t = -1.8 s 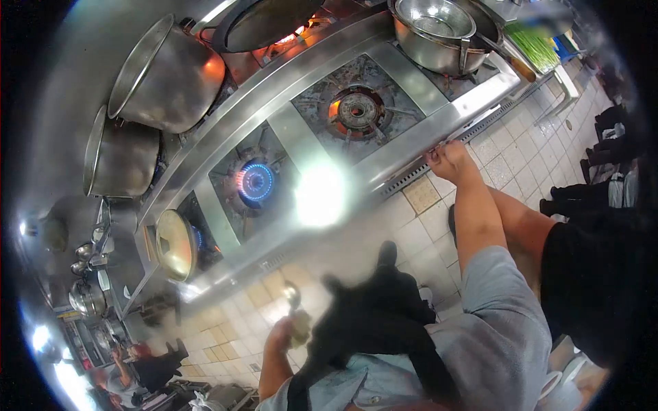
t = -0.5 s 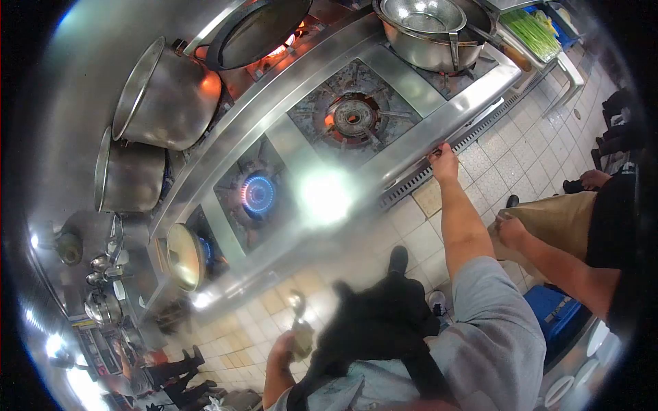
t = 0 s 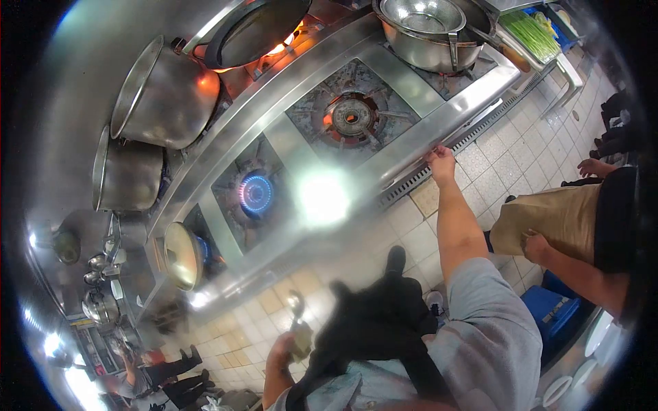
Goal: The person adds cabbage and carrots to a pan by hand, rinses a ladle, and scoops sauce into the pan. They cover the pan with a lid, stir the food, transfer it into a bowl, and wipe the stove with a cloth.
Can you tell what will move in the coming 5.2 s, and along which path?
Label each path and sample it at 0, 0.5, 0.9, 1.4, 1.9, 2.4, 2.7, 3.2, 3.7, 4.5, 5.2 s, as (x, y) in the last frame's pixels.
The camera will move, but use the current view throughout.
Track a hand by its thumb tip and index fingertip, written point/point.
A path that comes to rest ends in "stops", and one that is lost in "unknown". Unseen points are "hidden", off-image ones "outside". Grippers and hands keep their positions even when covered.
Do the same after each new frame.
long steel ladle: (296, 308) (296, 308) (297, 304) (298, 303) (297, 305) (298, 302) (298, 301) (298, 302) (299, 301) (298, 302) (295, 292)
pale yellow cloth: (301, 340) (301, 339) (300, 336) (301, 336) (302, 337) (302, 335) (302, 334) (303, 334) (303, 334) (302, 332) (257, 330)
stove gas valve knob: (433, 155) (433, 155) (434, 156) (431, 157) (434, 154) (434, 156) (433, 156) (433, 155) (432, 156) (428, 173) hidden
left hand: (292, 332)/(303, 332) (290, 331)/(301, 332) (292, 326)/(303, 329) (290, 326)/(304, 329) (294, 327)/(304, 328) (295, 326)/(303, 328) (295, 326)/(302, 330) (294, 326)/(302, 330) (292, 328)/(300, 329) (291, 326)/(298, 327) (265, 319)/(272, 316)
right hand: (427, 149)/(433, 145) (429, 146)/(432, 145) (427, 149)/(432, 147) (430, 154)/(437, 148) (429, 153)/(437, 146) (430, 154)/(435, 147) (427, 150)/(433, 146) (428, 148)/(433, 146) (428, 149)/(433, 146) (422, 178)/(431, 168) (283, 307)/(294, 267)

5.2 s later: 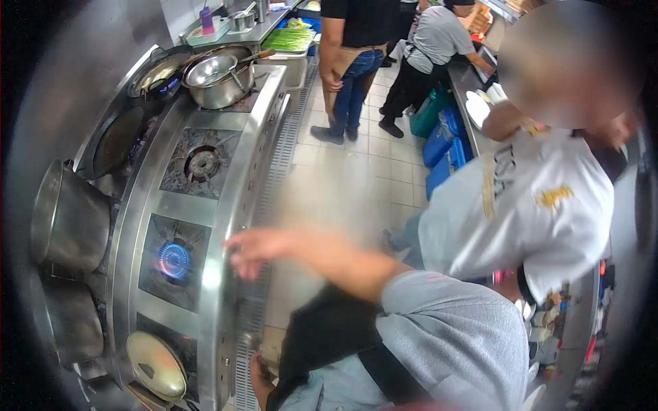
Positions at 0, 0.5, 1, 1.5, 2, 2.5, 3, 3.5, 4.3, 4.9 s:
long steel ladle: (261, 316) (252, 309) (281, 300) (329, 276) (360, 262) (374, 270) (360, 261) (349, 253) (368, 262) (348, 270)
pale yellow cloth: (265, 370) (279, 346) (291, 323) (273, 378) (272, 386) (249, 385) (238, 381) (245, 383) (230, 382) (236, 397)
left hand: (260, 351)/(264, 348) (273, 316)/(278, 314) (275, 311)/(282, 309) (259, 373)/(258, 370) (258, 378)/(258, 374) (246, 376)/(242, 375) (231, 371)/(228, 374) (241, 375)/(234, 377) (223, 375)/(219, 378) (228, 391)/(233, 391)
right hand: (234, 254)/(224, 236) (253, 337)/(267, 338) (297, 299)/(301, 297) (339, 270)/(341, 274) (370, 262)/(372, 263) (385, 267)/(384, 267) (374, 257)/(376, 258) (368, 245)/(368, 250) (381, 253)/(384, 256) (369, 257)/(367, 259)

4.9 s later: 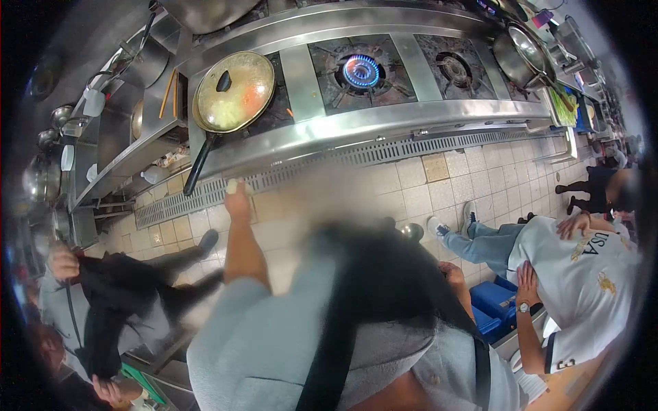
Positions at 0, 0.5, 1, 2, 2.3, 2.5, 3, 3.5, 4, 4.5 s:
long steel ladle: (424, 247) (431, 257) (443, 250) (490, 87) (470, 33) (407, 32) (360, 204) (351, 218) (338, 271) (332, 287)
pale yellow cloth: (236, 187) (245, 184) (291, 189) (512, 139) (510, 81) (513, 55) (477, 37) (412, 46) (439, 43) (375, 29)
left hand: (241, 177)/(241, 181) (234, 166)/(239, 167) (296, 179)/(289, 178) (508, 143)/(507, 121) (491, 94)/(488, 73) (440, 89)/(433, 78) (402, 218)/(397, 216) (390, 240)/(387, 238) (375, 278)/(375, 283) (374, 296)/(372, 297)
right hand: (443, 262)/(438, 261) (443, 267)/(441, 267) (453, 258)/(449, 258) (522, 161)/(524, 141) (512, 94)/(506, 86) (519, 57)/(518, 54) (467, 34)/(469, 38) (410, 59)/(400, 53) (448, 40)/(441, 33) (367, 28)/(372, 28)

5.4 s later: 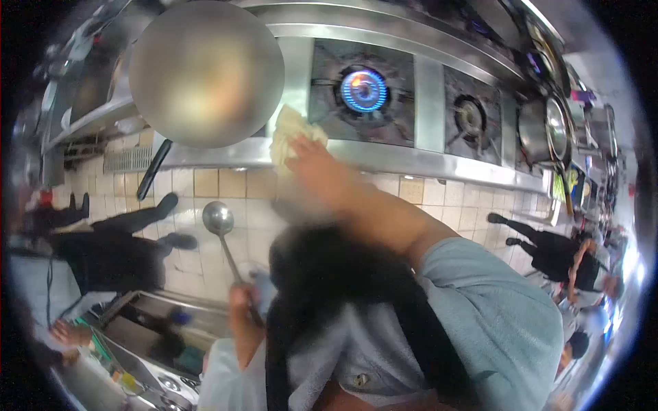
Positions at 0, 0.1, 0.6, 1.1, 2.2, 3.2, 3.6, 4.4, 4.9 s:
long steel ladle: (230, 260) (241, 258) (307, 268) (269, 267) (444, 164) (443, 290) (495, 266) (555, 127) (447, 231)
pale yellow cloth: (293, 137) (334, 143) (511, 173) (518, 172) stops
glass pan lid with black knob: (214, 84) (214, 84) (214, 84) (214, 84) (210, 83) (420, 148) (471, 132) stops
left hand: (250, 285)/(247, 284) (261, 284)/(259, 283) (328, 297)/(324, 288) (311, 299)/(308, 298) (205, 86)/(195, 65) (431, 129)/(438, 105) (475, 131)/(482, 118) (544, 185)/(546, 176) (455, 261)/(448, 258)
right hand: (306, 169)/(290, 159) (345, 173)/(327, 165) (512, 182)/(511, 171) (425, 192)/(415, 177) (406, 215)/(410, 209) (406, 314)/(408, 311) (452, 315)/(457, 308) (586, 209)/(586, 196) (566, 97)/(566, 100)

